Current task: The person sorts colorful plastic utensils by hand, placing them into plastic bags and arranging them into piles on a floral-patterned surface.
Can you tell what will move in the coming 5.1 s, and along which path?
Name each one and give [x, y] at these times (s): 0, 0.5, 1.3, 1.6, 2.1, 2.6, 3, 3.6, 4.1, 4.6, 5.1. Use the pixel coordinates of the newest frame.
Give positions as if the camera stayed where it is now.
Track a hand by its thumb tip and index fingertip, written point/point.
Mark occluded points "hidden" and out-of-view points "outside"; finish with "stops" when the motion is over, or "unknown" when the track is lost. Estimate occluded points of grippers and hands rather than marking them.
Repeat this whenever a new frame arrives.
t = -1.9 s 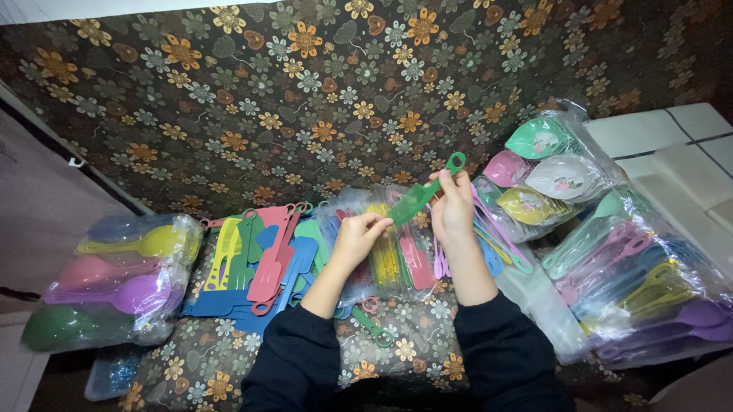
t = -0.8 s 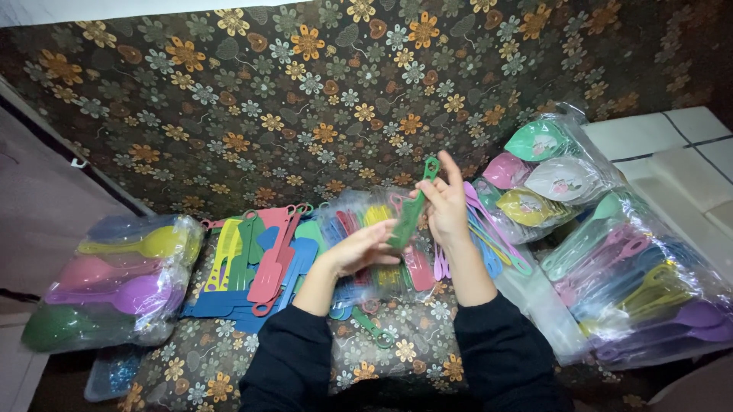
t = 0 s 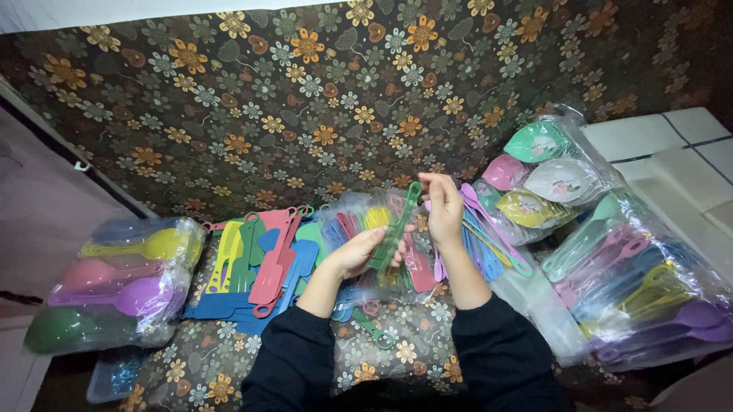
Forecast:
green plastic comb: [397, 227] [391, 238] [375, 253] [374, 255] [371, 248] [361, 224] [404, 205] [355, 226] [383, 237] [396, 243] [407, 246]
small clear plastic bag: [387, 245] [388, 244] [378, 248] [376, 250] [374, 243] [359, 221] [403, 202] [353, 222] [382, 235] [395, 240] [406, 243]
bagged pink spatulas: [418, 263] [418, 263] [418, 263] [418, 263] [418, 263] [418, 263] [418, 263] [418, 263] [417, 244] stops
left hand: [385, 226]/[411, 229] [388, 228]/[413, 231] [381, 218]/[399, 235] [381, 215]/[398, 234] [380, 220]/[393, 215] [354, 203]/[333, 190] [376, 213]/[380, 209] [351, 213]/[333, 189] [375, 226]/[381, 209] [385, 237]/[389, 200] [396, 237]/[397, 222]
right hand: [435, 178]/[420, 176] [440, 182]/[417, 194] [389, 209]/[399, 207] [389, 210]/[395, 212] [410, 189]/[409, 184] [373, 241]/[362, 210] [412, 222]/[401, 188] [380, 258]/[401, 216] [404, 256]/[404, 209] [408, 248]/[404, 206] [408, 249]/[404, 207]

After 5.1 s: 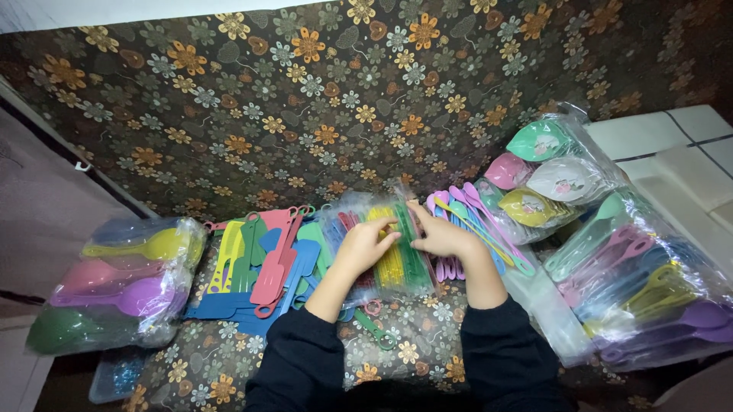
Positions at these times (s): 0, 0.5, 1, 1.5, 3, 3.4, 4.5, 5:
small clear plastic bag: hidden hidden hidden hidden [527, 296] [535, 301] [389, 191] [355, 217]
bagged pink spatulas: [423, 243] [424, 243] [422, 243] [421, 248] [412, 254] stops
left hand: [398, 236]/[398, 221] [417, 287]/[412, 249] [415, 302]/[411, 264] [380, 220]/[366, 228] [371, 217]/[364, 225] [374, 219]/[368, 226] [358, 203]/[375, 198] [351, 200]/[356, 196]
right hand: [410, 248]/[405, 206] [407, 248]/[403, 205] [407, 250]/[403, 206] [391, 244]/[402, 205] [528, 294]/[529, 295] [545, 291]/[541, 296] [358, 224]/[357, 221] [363, 248]/[360, 242]

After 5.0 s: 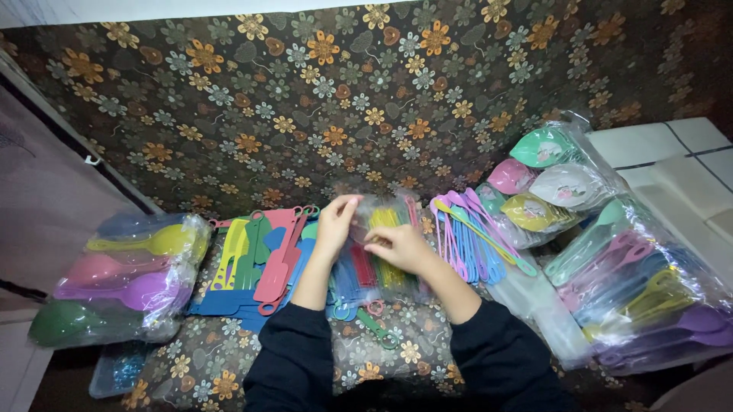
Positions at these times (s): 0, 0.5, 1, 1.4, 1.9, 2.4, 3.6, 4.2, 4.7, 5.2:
yellow plastic comb: [229, 253] [229, 253] [229, 253] [229, 253] [229, 253] [229, 253] [234, 227] [236, 194] [386, 214] [392, 208]
small clear plastic bag: [361, 217] [372, 207] [377, 242] [382, 248] [383, 249] [384, 248] [363, 253] [358, 255] [367, 267] [355, 256]
left hand: [357, 200]/[362, 197] [356, 198]/[356, 197] [375, 211]/[374, 212] [391, 229]/[391, 225] [388, 224]/[382, 228] [386, 224]/[382, 228] [243, 230]/[234, 222] [198, 198]/[196, 196] [370, 232]/[363, 225] [372, 237]/[364, 191]
right hand: [368, 248]/[365, 242] [421, 198]/[401, 211] [404, 198]/[406, 187] [392, 212]/[396, 212] [392, 211]/[398, 207] [392, 210]/[402, 206] [387, 215]/[396, 218] [380, 225]/[387, 223] [373, 228]/[374, 222] [390, 210]/[384, 194]

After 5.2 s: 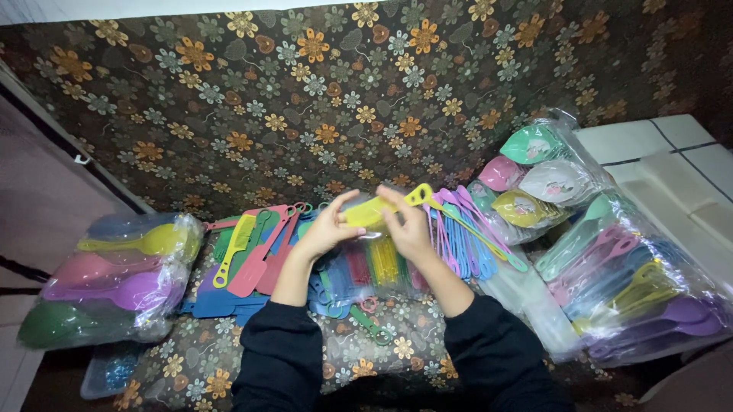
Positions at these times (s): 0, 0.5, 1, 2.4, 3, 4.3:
yellow plastic comb: [385, 206] [419, 193] [419, 192] [404, 199] [392, 207] [383, 228]
left hand: [366, 235]/[358, 189] [356, 220]/[355, 219] [354, 221]/[355, 223] [359, 221]/[358, 219] [361, 223]/[360, 221] [369, 224]/[366, 223]
right hand: [384, 209]/[377, 192] [424, 186]/[453, 172] [423, 187]/[428, 182] [408, 193]/[411, 185] [388, 204]/[388, 194] [407, 192]/[413, 183]

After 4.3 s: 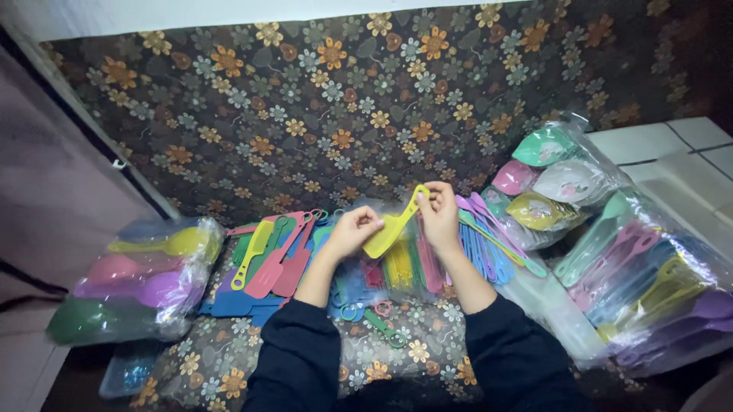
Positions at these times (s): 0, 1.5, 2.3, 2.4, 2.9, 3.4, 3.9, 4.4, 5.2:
yellow plastic comb: [396, 222] [390, 213] [384, 219] [382, 223] [393, 226] [386, 236] [376, 230] [394, 242] [397, 245]
small clear plastic bag: [364, 254] [381, 217] [385, 217] [384, 219] [391, 227] [389, 233] [379, 220] [393, 240] [397, 243]
left hand: [383, 226]/[380, 225] [379, 234]/[376, 196] [383, 232]/[386, 195] [382, 231]/[384, 194] [383, 221]/[386, 217] [382, 219]/[386, 218] [375, 226]/[379, 217] [392, 242]/[395, 232] [410, 250]/[409, 237]
right hand: [421, 194]/[426, 185] [419, 192]/[426, 193] [426, 186]/[422, 194] [422, 189]/[413, 198] [423, 189]/[420, 191] [414, 197]/[418, 204] [423, 192]/[440, 182] [406, 243]/[420, 206] [404, 247]/[417, 210]

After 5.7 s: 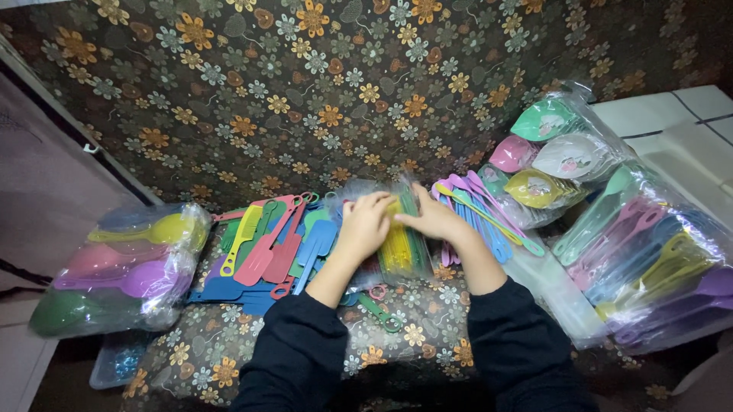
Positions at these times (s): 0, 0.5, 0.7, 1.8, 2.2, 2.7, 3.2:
small clear plastic bag: hidden hidden hidden [541, 279] [569, 255] [403, 141] [336, 198]
bagged pink spatulas: [421, 227] [427, 242] [415, 244] stops
left hand: [388, 217]/[395, 200] [385, 210]/[392, 202] [384, 208]/[388, 201] [383, 210]/[389, 205] [381, 210]/[389, 205] [350, 181]/[395, 187] [332, 175]/[340, 168]
right hand: [393, 221]/[410, 188] [399, 217]/[405, 198] [484, 219]/[488, 215] [547, 270]/[545, 271] [606, 240]/[608, 244] [390, 175]/[388, 170] [356, 229]/[361, 230]

